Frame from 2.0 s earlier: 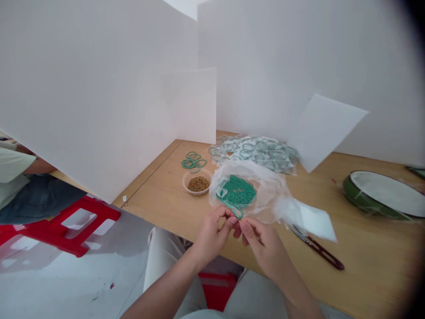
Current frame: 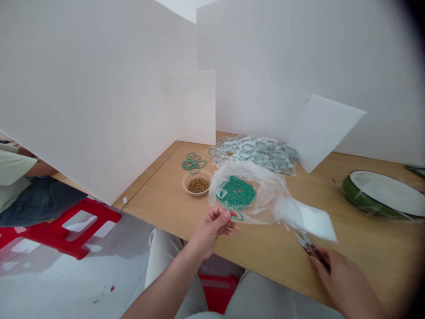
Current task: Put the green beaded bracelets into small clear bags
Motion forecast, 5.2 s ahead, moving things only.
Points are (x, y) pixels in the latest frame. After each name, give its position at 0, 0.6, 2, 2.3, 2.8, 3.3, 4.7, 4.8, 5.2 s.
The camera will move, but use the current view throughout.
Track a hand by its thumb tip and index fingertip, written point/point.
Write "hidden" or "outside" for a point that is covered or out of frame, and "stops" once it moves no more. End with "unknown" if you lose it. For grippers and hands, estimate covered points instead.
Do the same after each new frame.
green beaded bracelet: (234, 214) (232, 211) (229, 207) (230, 207) (230, 207) (230, 207) (244, 217) (250, 216) (252, 212)
red-handled thread snips: (313, 252) (254, 250) (242, 240) (243, 240) (243, 239) (240, 237) (405, 199) (350, 216) (269, 226)
left hand: (231, 212)/(228, 220) (232, 215)/(230, 220) (231, 218)/(229, 223) (231, 217)/(230, 223) (230, 217)/(230, 223) (231, 217)/(229, 223) (237, 217)/(238, 221) (238, 216)/(240, 221) (239, 224)/(239, 226)
right hand: (312, 256)/(313, 257) (257, 255)/(244, 243) (249, 236)/(237, 251) (249, 236)/(237, 251) (250, 237)/(237, 249) (248, 239)/(236, 252) (375, 196)/(377, 200) (329, 208)/(322, 217) (248, 219)/(248, 220)

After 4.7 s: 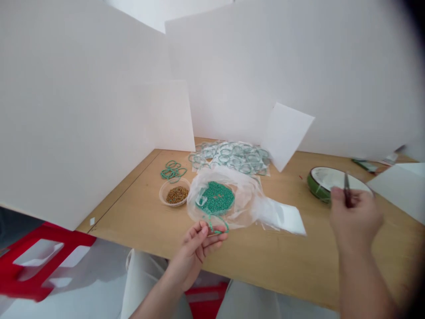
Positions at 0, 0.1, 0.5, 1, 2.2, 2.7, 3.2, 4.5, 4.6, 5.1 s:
green beaded bracelet: (217, 226) (222, 225) (224, 221) (209, 237) (210, 235) (208, 237) (210, 242) (210, 246) (209, 243) (213, 259)
red-handled thread snips: (347, 192) (307, 214) (236, 235) (234, 229) (232, 238) (234, 240) (232, 245) (237, 250) (236, 249) (229, 260)
left hand: (209, 227)/(211, 231) (211, 226)/(213, 231) (209, 235)/(211, 237) (210, 231)/(208, 241) (209, 228)/(210, 235) (207, 226)/(206, 237) (208, 229)/(209, 240) (210, 234)/(213, 240) (211, 236)/(213, 239) (211, 250)/(212, 257)
right hand: (328, 191)/(330, 194) (292, 207)/(288, 216) (221, 228)/(221, 229) (216, 232)/(216, 234) (219, 236)/(218, 233) (218, 236)/(219, 236) (220, 238)/(219, 238) (217, 240)/(217, 240) (215, 240)/(215, 239) (218, 255)/(216, 256)

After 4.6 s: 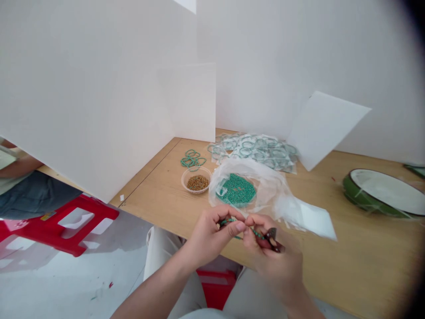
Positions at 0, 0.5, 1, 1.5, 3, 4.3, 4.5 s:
green beaded bracelet: (242, 230) (242, 246) (234, 255) (232, 272) (238, 251) (236, 243) (236, 244)
red-handled thread snips: (272, 240) (259, 249) (244, 268) (252, 258) (257, 239) (260, 246) (261, 246)
left hand: (247, 223)/(245, 227) (241, 237)/(239, 244) (235, 247)/(231, 259) (234, 258)/(231, 268) (237, 225)/(229, 243) (237, 235)/(235, 244) (236, 234)/(234, 244)
right hand: (247, 228)/(247, 227) (247, 243)/(244, 244) (245, 258)/(236, 253) (236, 264)/(237, 270) (239, 236)/(240, 242) (242, 241)/(241, 242) (241, 241)/(241, 243)

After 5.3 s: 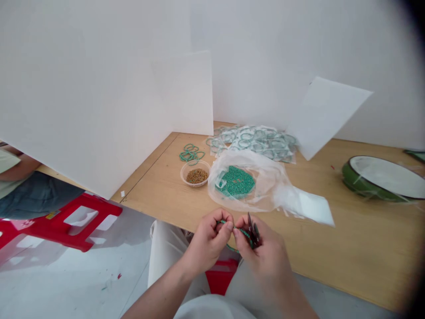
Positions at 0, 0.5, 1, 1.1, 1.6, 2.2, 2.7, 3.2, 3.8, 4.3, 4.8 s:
green beaded bracelet: (234, 235) (232, 234) (231, 233) (232, 233) (229, 231) (230, 233) (232, 236) (231, 238) (230, 236) (232, 231) (240, 224)
red-handled thread snips: (253, 232) (253, 245) (251, 232) (256, 229) (261, 231) (254, 237) (251, 228) (253, 225) (251, 235) (254, 224) (257, 220)
left hand: (234, 221)/(229, 230) (233, 226)/(230, 234) (228, 219)/(226, 228) (229, 220)/(227, 229) (228, 216)/(226, 235) (228, 215)/(224, 236) (231, 220)/(225, 239) (228, 218)/(224, 239) (228, 216)/(223, 238) (229, 217)/(224, 238) (231, 221)/(228, 231)
right hand: (237, 230)/(238, 233) (241, 233)/(238, 235) (237, 229)/(238, 232) (238, 228)/(238, 231) (239, 228)/(238, 228) (238, 229)/(236, 229) (237, 227)/(235, 229) (235, 230)/(230, 226) (237, 229)/(234, 233) (234, 225)/(233, 226) (235, 223)/(237, 221)

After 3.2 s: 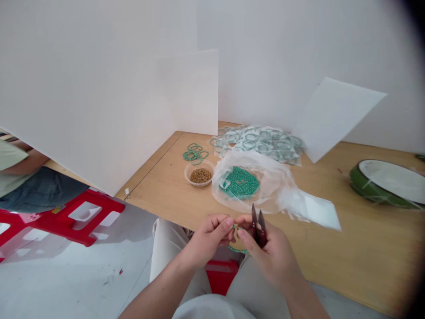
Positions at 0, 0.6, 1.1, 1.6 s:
green beaded bracelet: (236, 239) (235, 238) (237, 232) (246, 225)
red-handled thread snips: (259, 227) (257, 237) (260, 227) (264, 222)
right hand: (240, 231)/(235, 227) (243, 231)/(239, 235) (240, 227)/(238, 227) (241, 224)/(243, 223)

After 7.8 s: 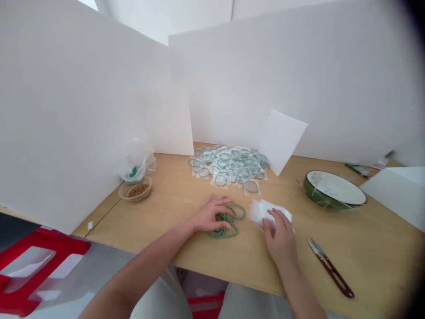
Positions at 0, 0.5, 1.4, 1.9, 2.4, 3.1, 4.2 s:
left hand: (230, 228)/(233, 218) (204, 191)/(205, 192) (207, 196)/(205, 200) (208, 197)/(207, 202) stops
right hand: (266, 220)/(268, 212) (266, 223)/(266, 218) (249, 219)/(244, 219) (255, 224)/(247, 223) (256, 224)/(249, 224) (252, 225)/(247, 228) (326, 179)/(327, 180)

